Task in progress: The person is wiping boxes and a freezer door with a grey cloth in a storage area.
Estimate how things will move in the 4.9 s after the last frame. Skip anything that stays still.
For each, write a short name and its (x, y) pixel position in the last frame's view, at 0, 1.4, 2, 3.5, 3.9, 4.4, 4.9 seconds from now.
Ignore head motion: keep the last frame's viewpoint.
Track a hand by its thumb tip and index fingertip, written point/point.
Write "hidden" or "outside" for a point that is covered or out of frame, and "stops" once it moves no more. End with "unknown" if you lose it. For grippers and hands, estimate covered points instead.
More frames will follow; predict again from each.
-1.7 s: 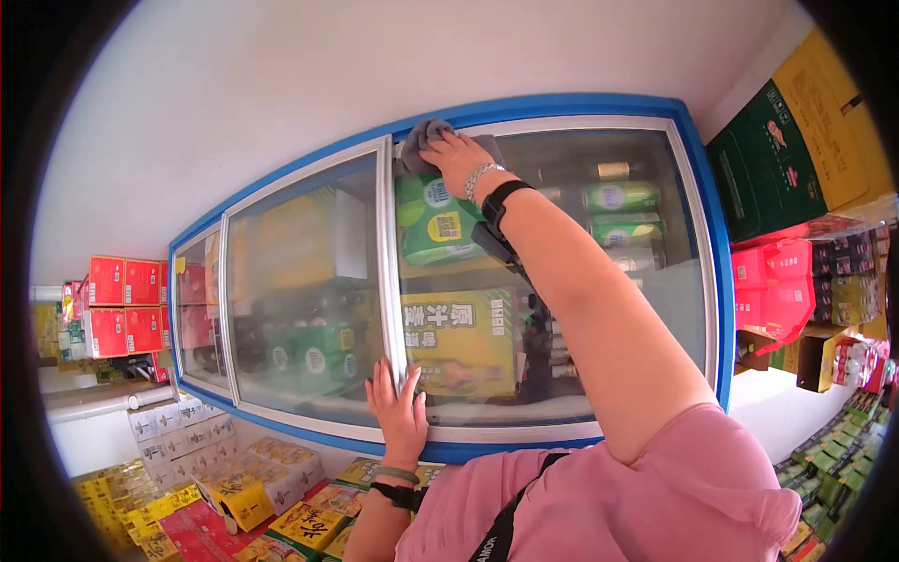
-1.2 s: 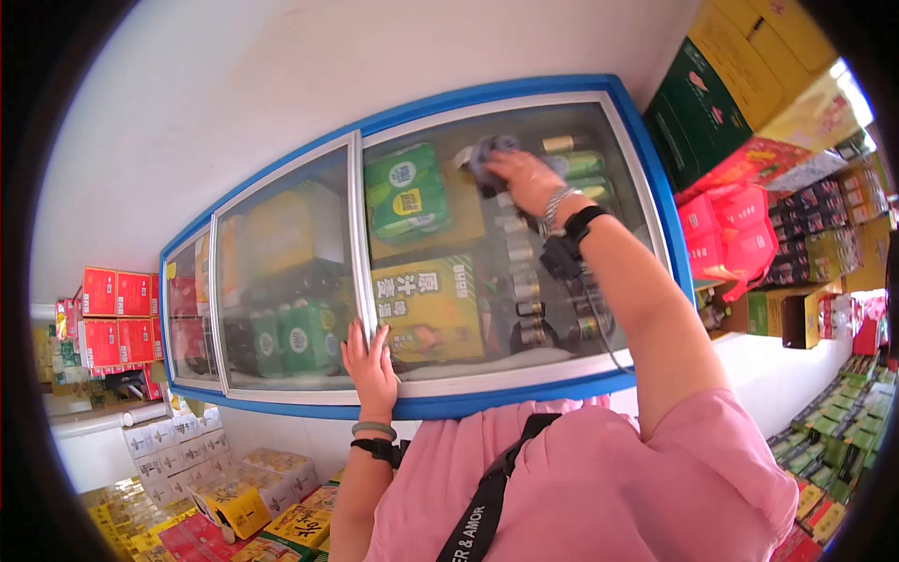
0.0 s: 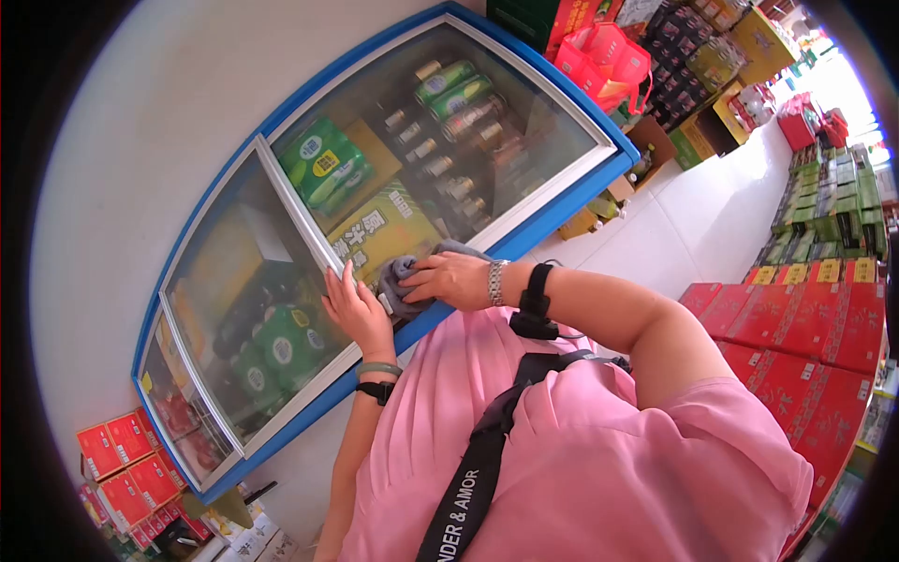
grey cloth: (405, 281) (372, 270) (306, 400) (223, 487) (223, 498) outside outside
left hand: (360, 283)/(347, 262) (379, 311)/(341, 297) (398, 454)/(376, 452) (400, 542)/(398, 542) outside outside outside
right hand: (439, 294)/(408, 298) (397, 252)/(368, 248) (338, 403)/(317, 414) (242, 491)/(238, 486) (238, 492)/(235, 494) outside outside

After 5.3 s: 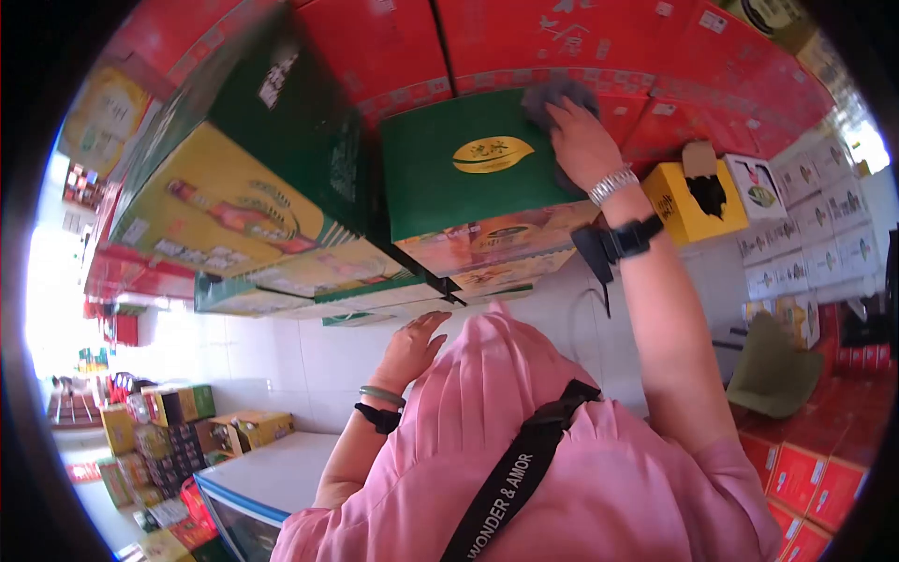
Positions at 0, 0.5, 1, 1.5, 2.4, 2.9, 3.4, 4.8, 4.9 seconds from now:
grey cloth: (558, 104) (486, 184) (230, 91) (126, 164) (253, 252) (526, 113) (426, 105) (586, 237) (581, 245)
left hand: (444, 339)/(448, 314) (429, 386)/(425, 361) (368, 389)/(364, 369) (328, 405)/(325, 387) (254, 367)/(238, 347) (133, 166)/(138, 138) (134, 164)/(159, 134) (132, 167)/(160, 130) (130, 171)/(158, 132)
right hand: (557, 129)/(552, 104) (497, 228)/(475, 200) (244, 68)/(241, 30) (124, 182)/(134, 164) (293, 257)/(257, 262) (535, 142)/(528, 112) (425, 143)/(414, 112) (581, 199)/(578, 190) (577, 215)/(576, 206)

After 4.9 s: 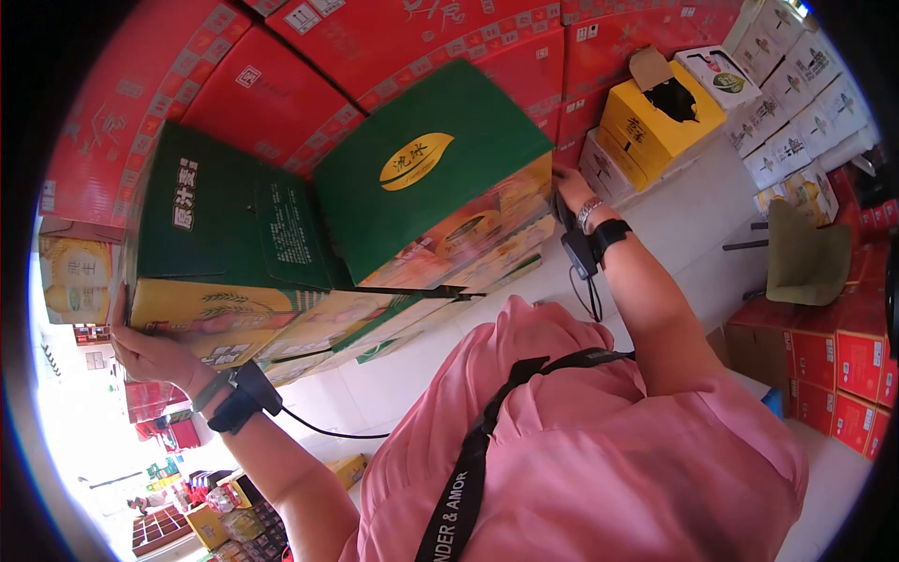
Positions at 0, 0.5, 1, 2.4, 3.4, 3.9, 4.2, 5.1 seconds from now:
grey cloth: (560, 204) (567, 190) (521, 155) (372, 231) (271, 319) (332, 326) (284, 393) (238, 380)
left hand: (111, 332)/(119, 288) (111, 329)/(120, 297) (113, 332)/(121, 304) (124, 330)/(126, 316) (141, 347)/(133, 339) (233, 405)/(203, 400) (350, 469)/(328, 458) (350, 480)/(341, 476)
right hand: (543, 175)/(541, 166) (574, 172)/(565, 158) (524, 166)/(514, 158) (402, 263)/(369, 252) (293, 341)/(271, 347) (345, 341)/(331, 340) (296, 392)/(277, 394) (251, 393)/(241, 394)

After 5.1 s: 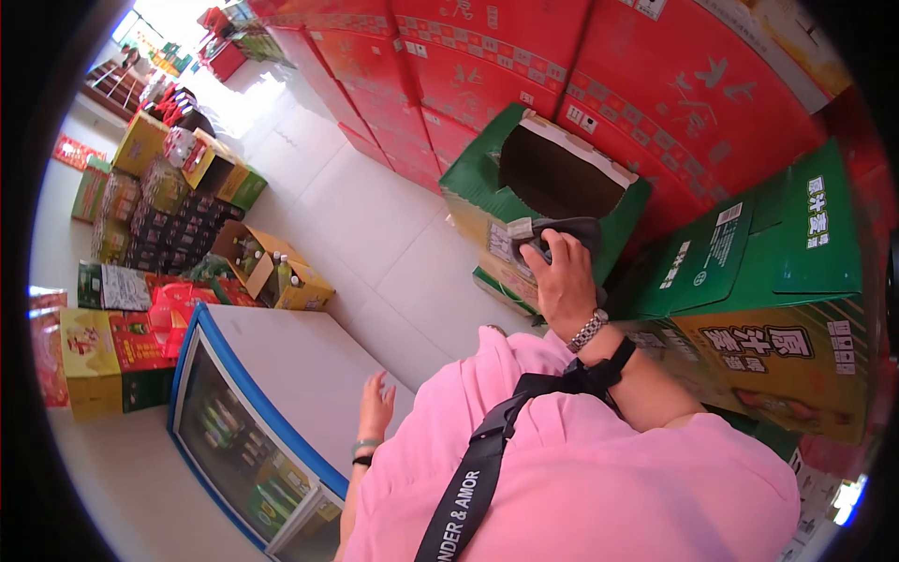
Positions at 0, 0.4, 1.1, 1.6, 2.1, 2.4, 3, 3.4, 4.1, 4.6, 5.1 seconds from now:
grey cloth: (555, 239) (557, 239) (553, 258) (584, 216) (619, 245) (494, 275) (558, 287) (639, 374) (136, 44) (209, 14) outside
left hand: (393, 389)/(385, 371) (438, 202)/(432, 168) (467, 188)/(477, 154) (472, 187)/(477, 163) (470, 187)/(478, 164) (472, 187)/(479, 157) (465, 175)/(484, 161) (453, 174)/(468, 162) (475, 303)/(502, 304) (500, 326)/(526, 338) (500, 333)/(521, 345)
right hand: (539, 268)/(526, 247) (547, 273)/(532, 252) (532, 281)/(528, 255) (591, 240)/(592, 208) (603, 257)/(617, 235) (514, 255)/(516, 223) (533, 291)/(529, 277) (639, 394)/(657, 369) (183, 46)/(145, 61) (245, 43)/(214, 33) (287, 39)/(272, 27)

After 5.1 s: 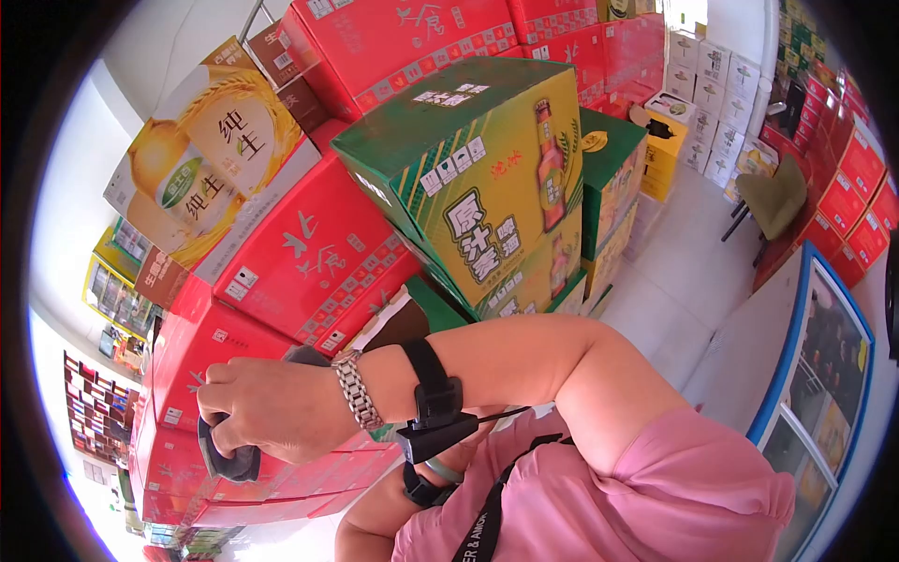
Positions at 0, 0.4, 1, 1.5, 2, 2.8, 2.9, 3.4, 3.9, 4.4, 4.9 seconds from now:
grey cloth: (229, 450) (258, 414) (427, 180) (579, 179) (502, 244) (525, 316) (550, 296) (543, 328) (504, 361) (389, 405) (325, 447)
left hand: (485, 416)/(494, 402) (491, 418)/(490, 380) (402, 397)/(389, 376) (384, 404)/(372, 387) (387, 402)/(384, 387) (386, 401)/(384, 388) (385, 400)/(383, 387) (381, 399)/(379, 386) (381, 406)/(375, 393) (358, 452)/(339, 439) outside/(426, 561)
right hand: (255, 450)/(247, 451) (296, 414)/(277, 416) (451, 203)/(429, 185) (582, 184)/(597, 162) (499, 267)/(506, 240) (535, 302)/(526, 302) (557, 278)/(549, 277) (546, 307)/(545, 309) (493, 350)/(485, 358) (415, 410)/(385, 401) (334, 446)/(311, 439)

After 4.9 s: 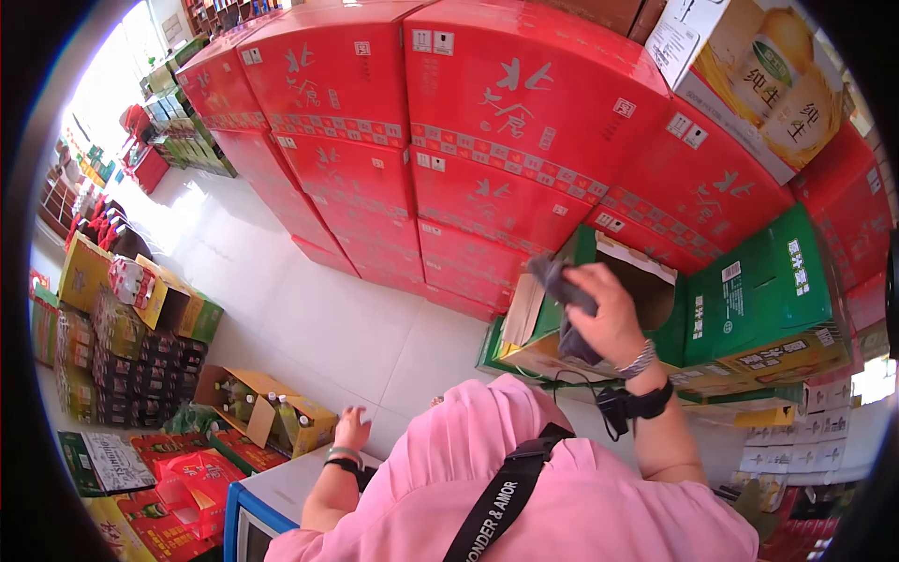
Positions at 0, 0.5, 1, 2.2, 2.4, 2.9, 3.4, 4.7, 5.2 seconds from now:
grey cloth: (566, 295) (541, 45) (425, 32) (287, 125) (315, 173) (354, 44) (482, 164) (619, 226) (681, 248)
left hand: (370, 424)/(363, 408) (360, 436)/(353, 424) (328, 399)/(322, 391) (254, 362)/(253, 355) (255, 371)/(255, 363) (255, 333)/(258, 327) (273, 326)/(277, 317) (321, 301)/(325, 294) (334, 290)/(340, 282)
right hand: (575, 307)/(568, 274) (539, 63)/(538, 28) (431, 64)/(407, 47) (301, 136)/(284, 129) (325, 181)/(314, 176) (370, 59)/(349, 42) (484, 160)/(518, 170) (631, 219)/(646, 228) (709, 242)/(719, 249)

